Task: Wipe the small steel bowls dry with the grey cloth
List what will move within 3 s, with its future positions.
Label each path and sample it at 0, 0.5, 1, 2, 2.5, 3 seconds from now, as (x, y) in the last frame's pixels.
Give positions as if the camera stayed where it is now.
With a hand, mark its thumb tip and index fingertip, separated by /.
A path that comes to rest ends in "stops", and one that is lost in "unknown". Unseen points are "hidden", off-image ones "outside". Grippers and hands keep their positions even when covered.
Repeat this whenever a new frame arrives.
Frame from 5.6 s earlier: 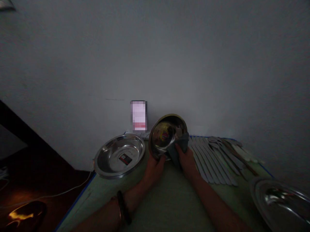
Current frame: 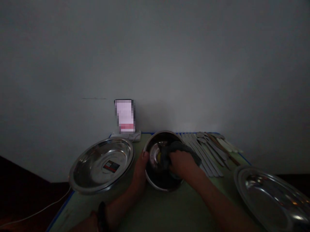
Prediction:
small steel bowl: (164, 161) (168, 163) (165, 159) (159, 151) (159, 152) (169, 171)
grey cloth: (177, 155) (152, 161) (167, 153) (163, 162) (159, 165) (171, 139)
right hand: (171, 162)/(170, 161) (150, 155)/(145, 150) (161, 162)/(160, 157) (161, 169)/(156, 160) (161, 168)/(155, 161) (161, 152)/(160, 144)

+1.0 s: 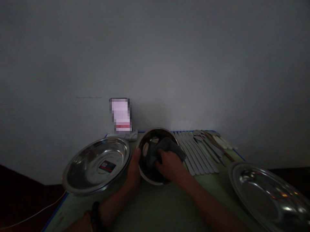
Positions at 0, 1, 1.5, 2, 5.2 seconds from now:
small steel bowl: (162, 157) (156, 149) (156, 150) (166, 169) (166, 147)
grey cloth: (164, 151) (160, 160) (156, 163) (168, 137) (173, 151)
right hand: (158, 160)/(158, 156) (158, 168)/(154, 158) (158, 166)/(152, 159) (158, 150)/(156, 142) (175, 140)/(174, 139)

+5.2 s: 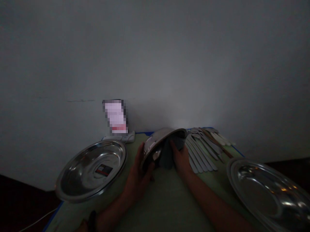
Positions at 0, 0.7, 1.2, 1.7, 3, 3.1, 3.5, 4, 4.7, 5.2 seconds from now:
small steel bowl: (162, 148) (165, 140) (165, 139) (163, 140) (162, 142) (163, 142) (167, 141) (165, 142) (164, 143) (166, 141)
grey cloth: (170, 151) (172, 148) stops
left hand: (154, 162)/(142, 142) (149, 159)/(145, 150) (155, 161)/(153, 157) (152, 161)/(152, 159) (155, 164)/(154, 162) (156, 165)/(154, 162) (152, 163)/(151, 165) (156, 165)/(154, 167) (153, 163)/(154, 163) (150, 161)/(150, 159)

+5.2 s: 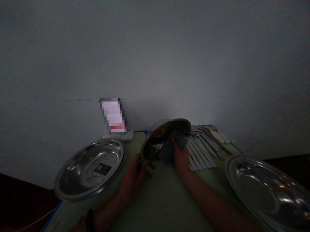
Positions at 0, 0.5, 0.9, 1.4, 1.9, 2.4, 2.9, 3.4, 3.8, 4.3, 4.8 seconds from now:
small steel bowl: (165, 139) (159, 137) (160, 136) (163, 134) (160, 135) (161, 136) (159, 133) (158, 137) (160, 134) (161, 135) (162, 132)
left hand: (148, 159)/(148, 158) (152, 160)/(151, 161) (147, 157)/(147, 157) (145, 156)/(144, 156) (146, 155)/(144, 150) (148, 156)/(148, 152) (148, 157)/(148, 155) (151, 160)/(150, 157) (146, 156)/(146, 158) (147, 157)/(147, 155) (144, 155)/(144, 156)
right hand: (172, 138)/(171, 137) (168, 139)/(169, 138) (170, 139)/(170, 137) (171, 138)/(170, 136) (168, 139)/(167, 138) (168, 140)/(168, 138) (165, 140)/(167, 138) (166, 139)/(166, 139) stops

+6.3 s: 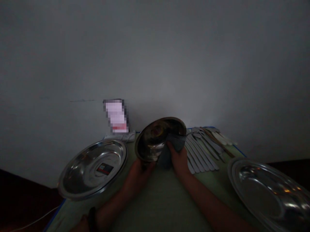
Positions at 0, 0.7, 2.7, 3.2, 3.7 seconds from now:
small steel bowl: (160, 139) (156, 147) (164, 157) (153, 151) (158, 155)
grey cloth: (170, 148) (168, 150) (145, 160) (162, 161) (148, 162)
left hand: (155, 161)/(153, 152) (150, 165)/(141, 150) (136, 150)/(150, 152) (133, 147)/(144, 145) (134, 149)/(148, 152)
right hand: (169, 141)/(171, 138) (167, 143)/(173, 139) (140, 169)/(139, 146) (165, 166)/(155, 159) (145, 173)/(135, 157)

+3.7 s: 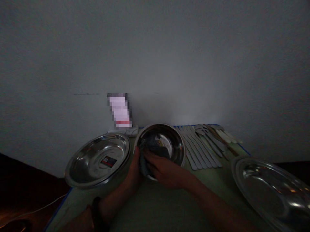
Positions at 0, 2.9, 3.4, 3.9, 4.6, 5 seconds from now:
small steel bowl: (160, 150) hidden (165, 163) (155, 123) (163, 137) (158, 120)
grey cloth: (151, 157) (170, 130) (171, 131) (174, 128) (169, 114) (175, 108)
right hand: (147, 166)/(138, 151) (169, 143)/(160, 130) (171, 134)/(170, 126) (172, 121)/(174, 118) (171, 116)/(171, 107) (172, 111)/(174, 110)

